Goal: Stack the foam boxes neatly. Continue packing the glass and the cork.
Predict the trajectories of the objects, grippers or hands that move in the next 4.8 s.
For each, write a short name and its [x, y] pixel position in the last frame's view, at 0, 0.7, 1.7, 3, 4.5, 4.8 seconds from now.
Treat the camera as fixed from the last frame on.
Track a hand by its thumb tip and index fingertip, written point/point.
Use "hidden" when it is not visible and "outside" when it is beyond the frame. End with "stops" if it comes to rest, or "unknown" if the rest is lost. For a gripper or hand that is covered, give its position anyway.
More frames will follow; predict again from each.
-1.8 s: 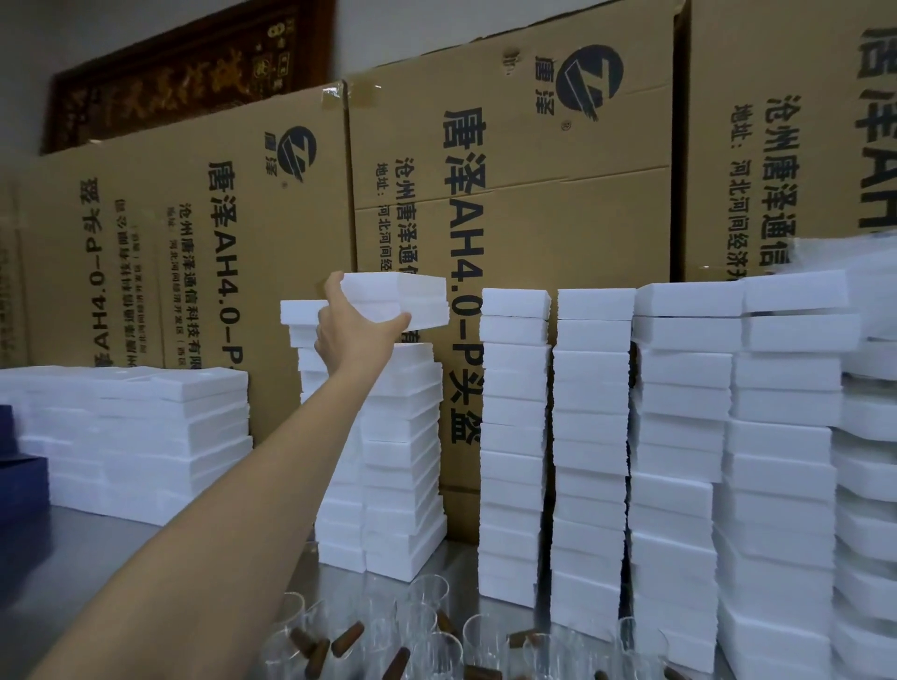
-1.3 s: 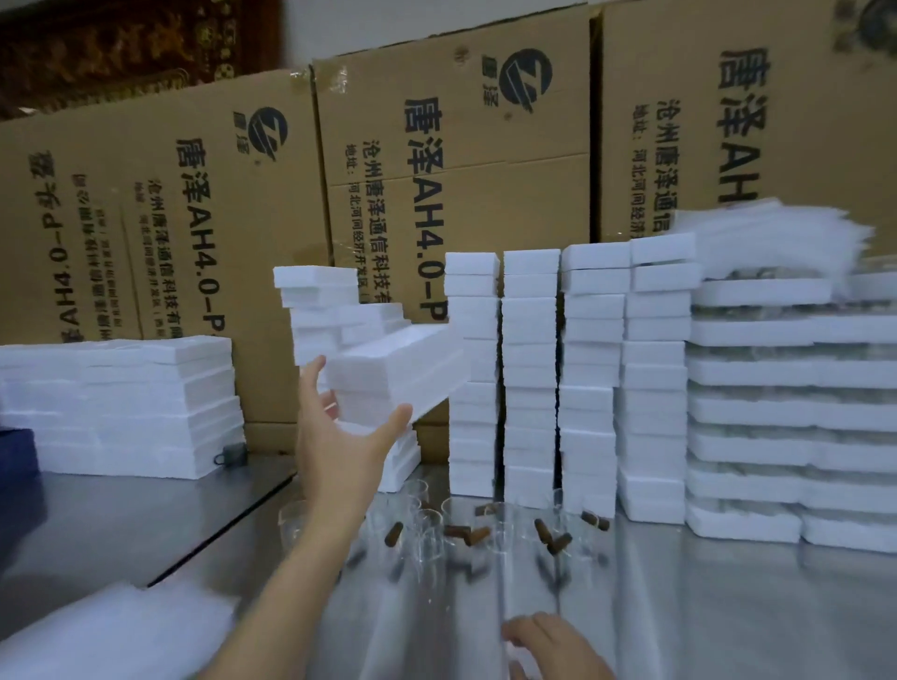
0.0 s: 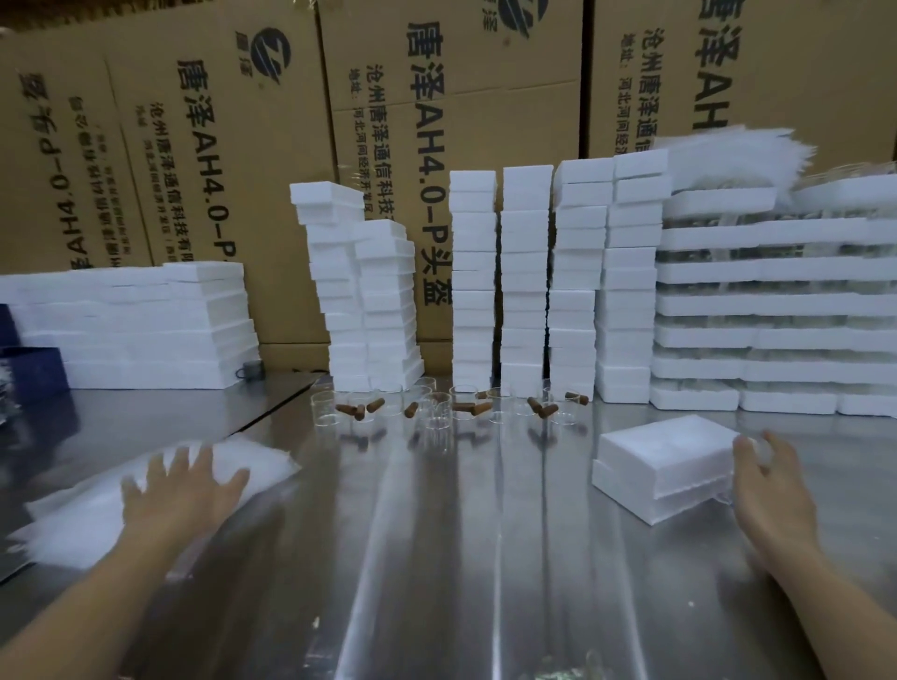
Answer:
bubble wrap sheet: [154, 498] [160, 492] [471, 486] [505, 490] [499, 469] [497, 469]
left hand: [238, 465]/[204, 446] [207, 467]/[203, 473] [471, 469]/[479, 468] [438, 482]/[432, 446] [411, 415]/[416, 419] [405, 408]/[398, 405]
right hand: [743, 440]/[762, 435] [735, 449]/[759, 440] [588, 466]/[599, 418] [553, 525]/[551, 500] [560, 521]/[555, 511] [560, 520]/[555, 514]

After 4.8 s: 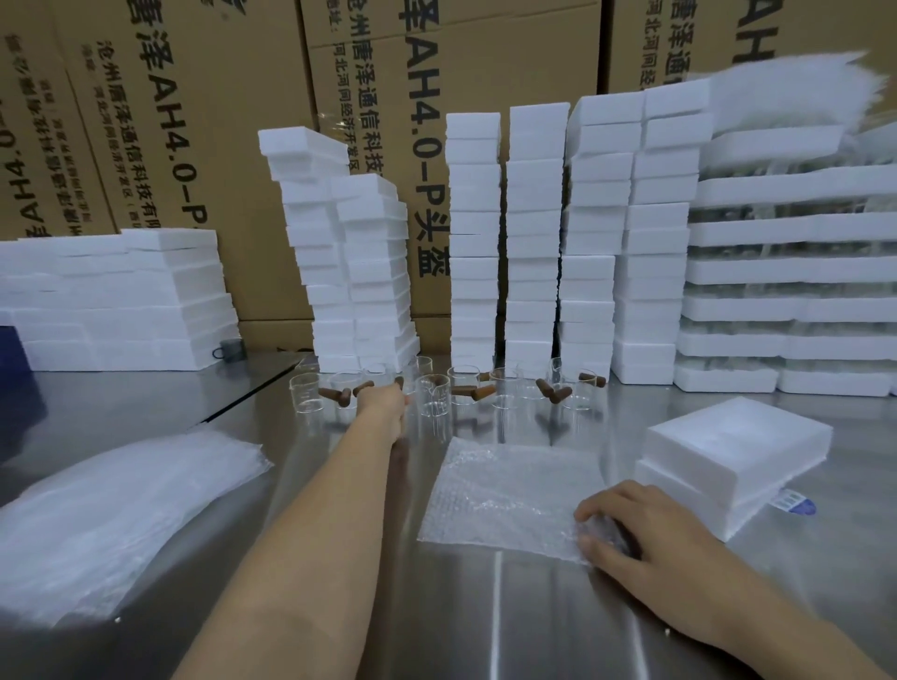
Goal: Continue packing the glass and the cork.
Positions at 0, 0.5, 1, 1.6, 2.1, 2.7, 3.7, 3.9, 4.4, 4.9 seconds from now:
bubble wrap sheet: [514, 499] [675, 671] stops
glass cup with wooden handle: [397, 393] [484, 377] [550, 370] [588, 412] [599, 408] [575, 422] [579, 420] [584, 428] [588, 435] [579, 423]
left hand: [395, 393]/[388, 389] [520, 425]/[527, 434] [545, 431]/[562, 438] [621, 481]/[602, 474] [606, 464]/[618, 474] [597, 450]/[558, 377] [575, 430]/[585, 444] [566, 423]/[591, 458] [565, 419]/[569, 442] [530, 410]/[554, 434]
right hand: [585, 537]/[576, 525] [591, 484]/[576, 478] [602, 469]/[578, 429] [592, 449]/[568, 447] [608, 433]/[583, 450] [585, 464]/[553, 483] [588, 462]/[618, 394] [585, 464]/[613, 404] [580, 470]/[607, 406] [607, 450]/[597, 476]

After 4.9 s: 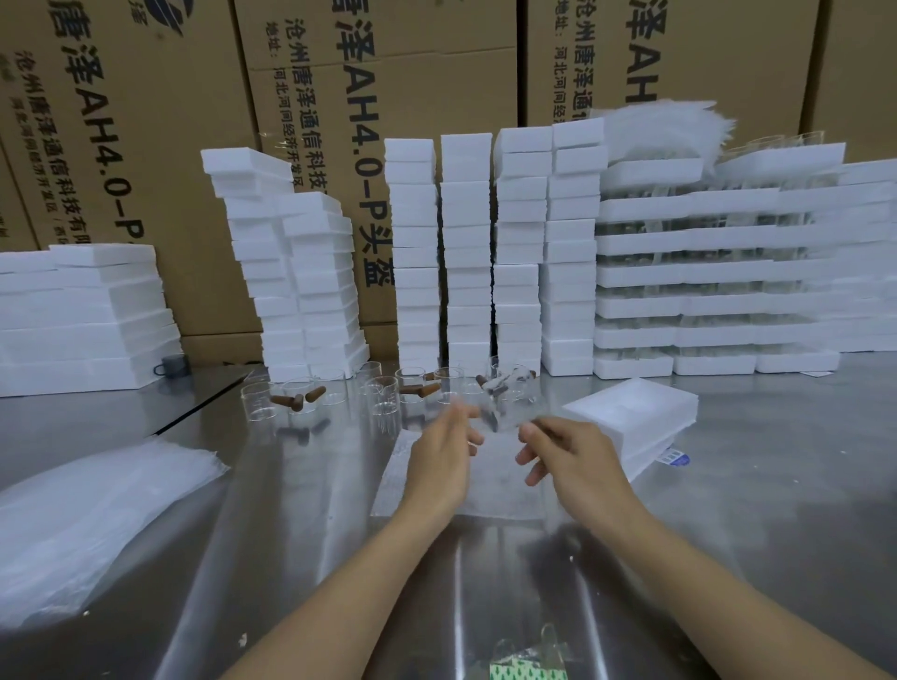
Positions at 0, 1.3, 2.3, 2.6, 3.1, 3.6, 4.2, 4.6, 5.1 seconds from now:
bubble wrap sheet: [488, 480] [461, 453] [531, 448] [545, 455] [546, 459] [506, 432] [504, 442] [501, 442] [494, 448]
glass cup with wooden handle: [502, 402] [493, 439] [493, 425] [497, 430] [498, 431] [471, 416] [472, 433] [481, 439] [482, 449]
left hand: [463, 395]/[484, 414] [451, 405]/[464, 421] [497, 427]/[487, 390] [525, 436]/[491, 395] [530, 431]/[497, 402] [473, 390]/[472, 392] [479, 401]/[484, 407] [482, 407]/[490, 414] [488, 422]/[496, 443]
right hand: [525, 423]/[519, 445] [512, 451]/[520, 478] [514, 453]/[513, 453] [522, 469]/[510, 466] [519, 470]/[509, 462] [504, 442]/[506, 442] [506, 439]/[520, 412] [524, 435]/[530, 421] [499, 457]/[525, 403]

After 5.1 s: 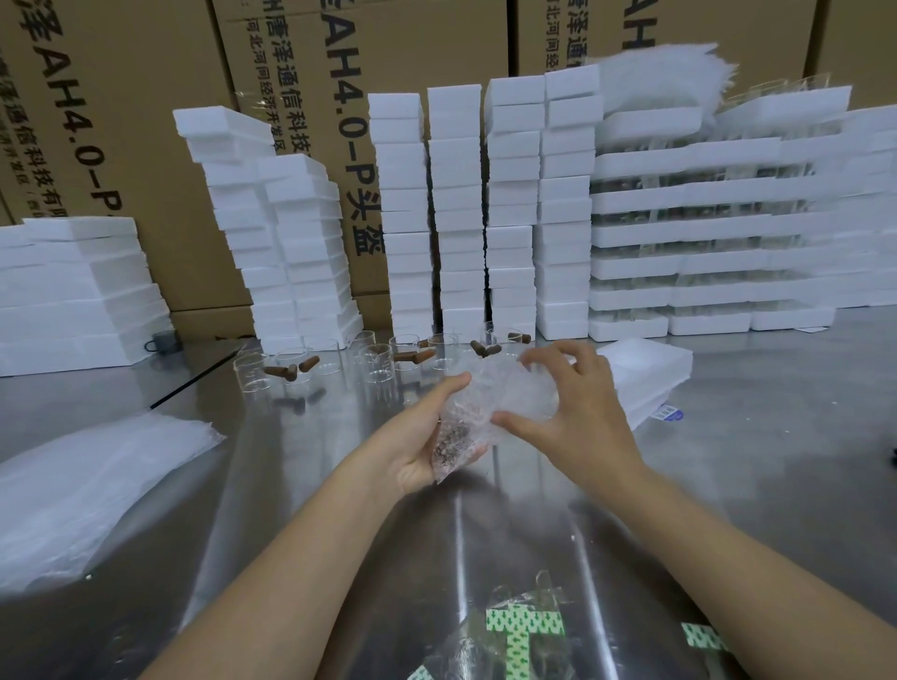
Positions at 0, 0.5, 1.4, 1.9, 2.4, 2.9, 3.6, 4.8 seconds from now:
white foam box tray: [645, 367] [645, 367] [645, 367] [645, 367] [645, 367] [645, 367] [645, 367] [454, 437]
bubble wrap sheet: [488, 407] [485, 419] [487, 420] [477, 420] [489, 430] [497, 438] [469, 402] [409, 364]
glass cup with wooden handle: [476, 409] [481, 418] [483, 417] [478, 416] [490, 423] [495, 430] [468, 402] [406, 365]
left hand: [482, 381]/[490, 404] [482, 383]/[502, 410] [501, 451]/[502, 398] [499, 450]/[493, 393] [510, 465]/[510, 368] [524, 458]/[518, 398] [496, 406]/[473, 364] [425, 346]/[408, 347]
right hand: [493, 416]/[519, 362] [524, 418]/[512, 395] [497, 410]/[523, 391] [496, 416]/[482, 410] [508, 417]/[508, 387] [505, 414]/[507, 388] [543, 380]/[552, 357] [510, 466]/[504, 455]

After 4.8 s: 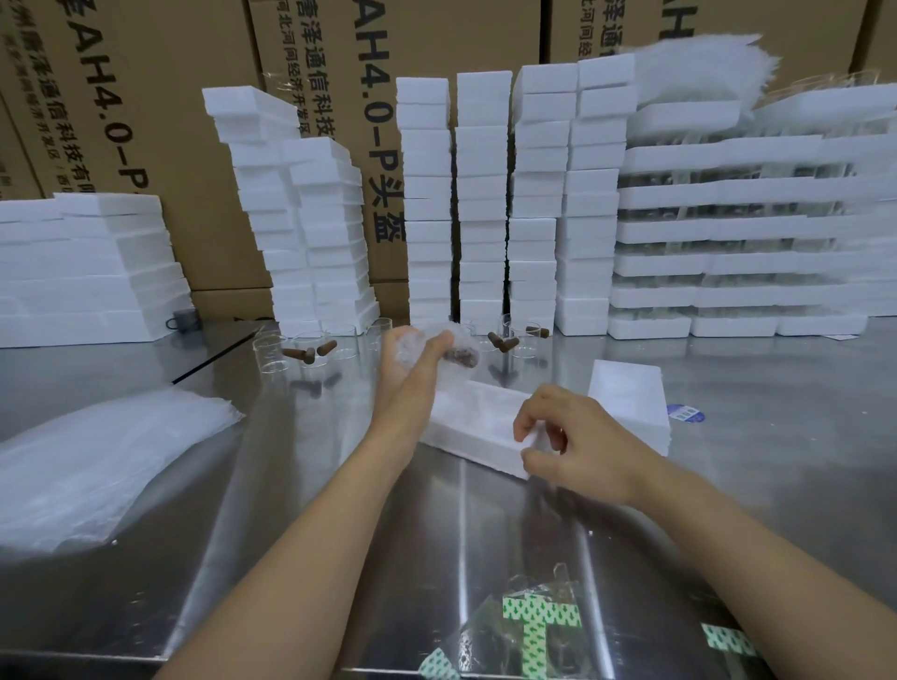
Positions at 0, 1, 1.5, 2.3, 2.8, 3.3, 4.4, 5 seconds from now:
white foam box tray: [481, 425] [481, 442] [483, 442] [499, 449] stops
white foam box lid: [631, 401] [631, 401] [631, 401] [623, 388] [542, 322] [498, 366] [512, 366] [514, 368]
bubble wrap sheet: [435, 351] [467, 410] [468, 415] [479, 418] stops
glass cup with wooden handle: [435, 351] [466, 412] [466, 416] [482, 419] stops
left hand: [448, 334]/[430, 335] [455, 379]/[434, 403] [478, 378]/[466, 381] [444, 346]/[469, 371] [408, 338]/[433, 338] [435, 426]/[449, 399] [444, 412]/[444, 417] [443, 416]/[442, 421]
right hand: [529, 458]/[522, 447] [521, 437]/[519, 412] [533, 434]/[520, 410] [585, 401]/[604, 393] [581, 347]/[569, 349] [574, 359]/[555, 368] [580, 366]/[559, 359] [580, 366]/[562, 363]

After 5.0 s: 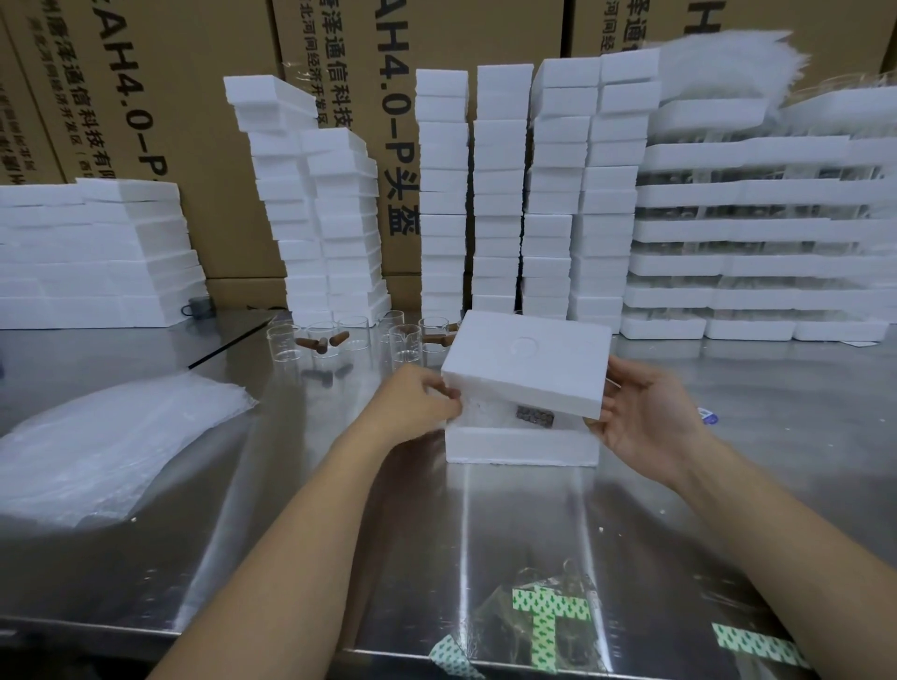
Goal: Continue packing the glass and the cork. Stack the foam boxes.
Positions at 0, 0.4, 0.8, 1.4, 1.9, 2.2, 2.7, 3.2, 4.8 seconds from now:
white foam box tray: [523, 440] [523, 440] [523, 440] [523, 440] [523, 440] [523, 440] [519, 446] [514, 446] [494, 475]
white foam box lid: [528, 363] [529, 361] [523, 370] [522, 389] [522, 393] [522, 396] [522, 396] [520, 398] [518, 425]
left hand: [455, 409]/[454, 414] [432, 383]/[457, 396] [447, 349]/[444, 358] [449, 368]/[449, 377] [463, 361]/[456, 361] [469, 367]/[464, 369] [468, 373]/[466, 374] [462, 366]/[465, 381] [477, 360]/[480, 384]
right hand: [595, 363]/[576, 359] [598, 360]/[575, 355] [586, 362]/[569, 366] [593, 369]/[590, 384] [583, 371]/[574, 379] [582, 371]/[572, 376] [584, 367]/[567, 374] [578, 376]/[566, 385] [539, 404]/[511, 383]

